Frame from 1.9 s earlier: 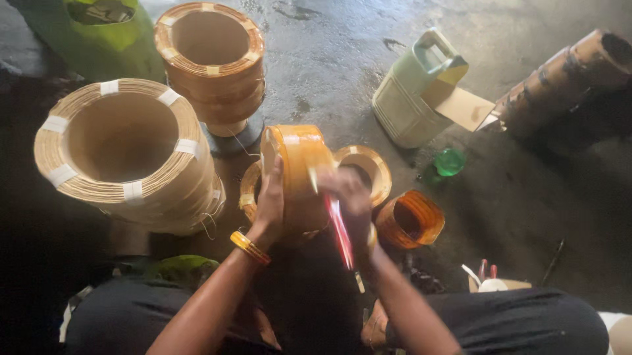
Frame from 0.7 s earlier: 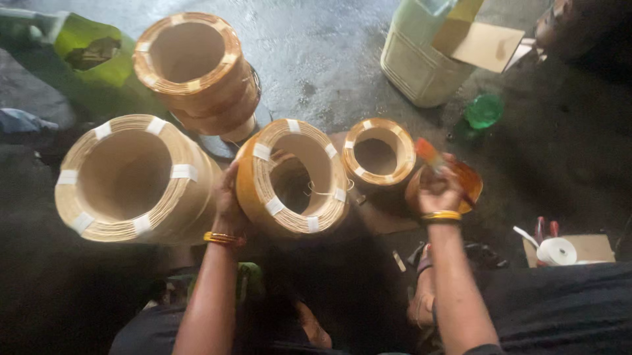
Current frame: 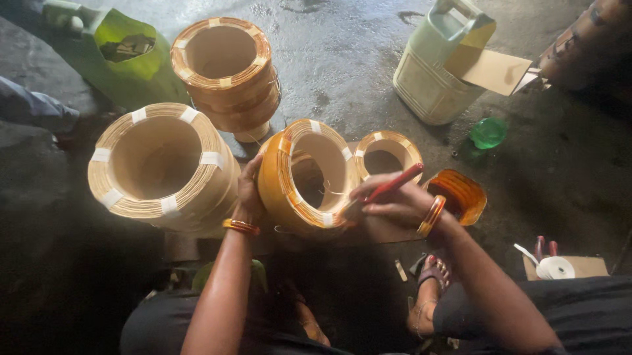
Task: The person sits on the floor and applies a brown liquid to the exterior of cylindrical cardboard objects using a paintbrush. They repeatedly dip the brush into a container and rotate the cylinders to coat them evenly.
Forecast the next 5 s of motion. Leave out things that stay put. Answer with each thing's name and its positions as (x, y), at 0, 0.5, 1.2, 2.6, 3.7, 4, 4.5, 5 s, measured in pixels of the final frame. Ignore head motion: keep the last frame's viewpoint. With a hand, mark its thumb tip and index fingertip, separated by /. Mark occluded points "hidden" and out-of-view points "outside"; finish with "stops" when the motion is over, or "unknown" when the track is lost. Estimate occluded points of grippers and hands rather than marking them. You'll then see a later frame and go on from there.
red-handled paintbrush: (380, 191) (349, 134) (402, 205) (477, 202) (301, 199) (311, 166) (376, 159) (373, 112)
left hand: (258, 156)/(278, 154) (256, 156)/(274, 153) (254, 158)/(273, 154) (334, 224)/(326, 210) (140, 139)/(142, 129) (154, 136)/(156, 126) (165, 142)/(169, 132) (181, 137)/(183, 128)
right hand: (361, 206)/(349, 190) (340, 140)/(334, 128) (384, 206)/(384, 199) (461, 194)/(464, 187) (291, 204)/(279, 203) (296, 188)/(286, 180) (365, 178)/(356, 170) (354, 130)/(354, 121)

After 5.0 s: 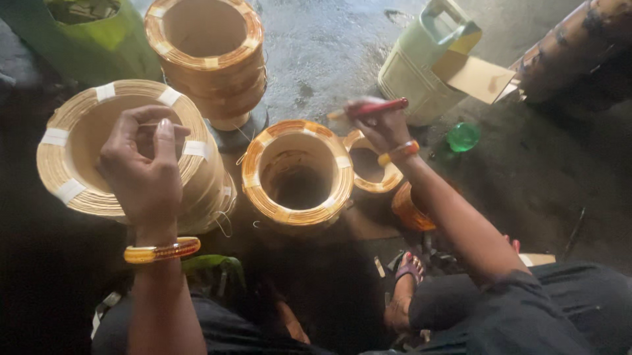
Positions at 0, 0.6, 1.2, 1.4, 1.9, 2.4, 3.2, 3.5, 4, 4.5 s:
red-handled paintbrush: (367, 108) (385, 147) (319, 95) (390, 100) (525, 157) (564, 179) (412, 202) (446, 196) (467, 217) (398, 148)
taped cardboard ring cylinder: (297, 174) (297, 174) (297, 174) (297, 174) (297, 161) (368, 155) (379, 153) stops
taped cardboard ring cylinder: (123, 150) (123, 150) (123, 150) (123, 150) (123, 150) (123, 150) (117, 147) (122, 139) (281, 164) (304, 168)
left hand: (166, 119)/(170, 109) (202, 132)/(203, 123) (236, 140)/(232, 130) (299, 188)/(284, 173) (334, 200)/(321, 186) (368, 191)/(366, 181) (195, 166)/(134, 144) (196, 157)/(157, 155) (262, 147)/(269, 163) (254, 150)/(284, 151)
right hand: (347, 125)/(347, 116) (373, 176)/(367, 164) (306, 116)/(305, 103) (375, 118)/(373, 107) (490, 162)/(499, 149) (528, 178)/(536, 167) (398, 200)/(403, 192) (431, 187)/(434, 182) (472, 205)/(468, 201) (376, 156)/(380, 140)

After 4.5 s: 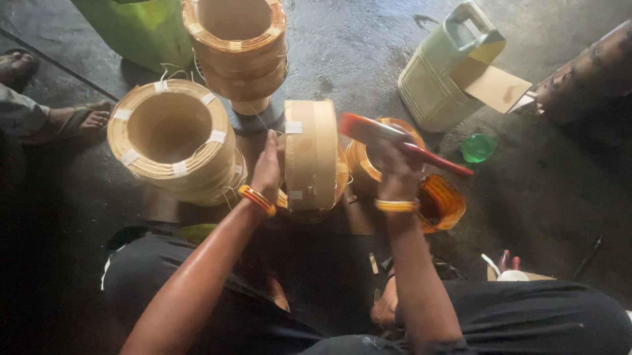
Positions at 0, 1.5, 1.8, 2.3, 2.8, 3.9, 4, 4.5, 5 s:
red-handled paintbrush: (403, 146) (378, 132) (340, 52) (353, 237) (331, 201) (393, 213) (463, 189) (456, 197) (453, 155)
left hand: (266, 133)/(295, 138) (272, 122)/(286, 125) (287, 111)/(307, 129) (289, 112)/(320, 112) (265, 127)/(314, 135) (296, 94)/(326, 106) (294, 107)/(322, 114) (264, 125)/(278, 130) (264, 109)/(266, 103)
right hand: (381, 151)/(386, 136) (357, 147)/(352, 137) (336, 72)/(337, 61) (337, 221)/(334, 214) (319, 178)/(315, 166) (385, 210)/(378, 205) (437, 188)/(438, 185) (440, 190)/(447, 193) (438, 163)/(447, 149)

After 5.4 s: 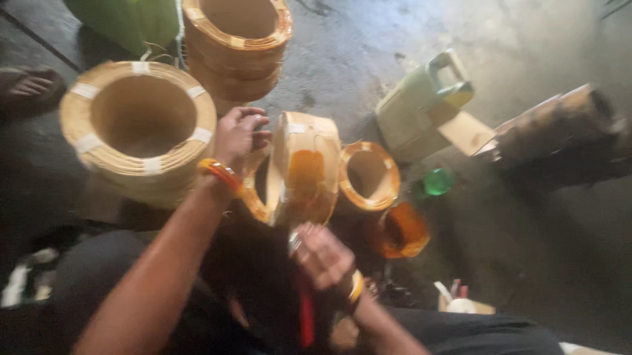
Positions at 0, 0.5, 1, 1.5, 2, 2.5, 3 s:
red-handled paintbrush: (304, 276) (314, 123) (357, 203) (367, 125) (291, 275) (330, 59) (355, 200)
left hand: (254, 116)/(260, 113) (262, 126)/(266, 125) (285, 110)/(319, 128) (269, 151)/(304, 159) (228, 126)/(273, 143) (243, 118)/(279, 139) (249, 125)/(281, 146)
right hand: (297, 241)/(296, 235) (308, 125)/(313, 125) (331, 221)/(331, 203) (347, 136)/(347, 127) (289, 258)/(286, 244) (321, 78)/(319, 70) (327, 204)/(332, 195)

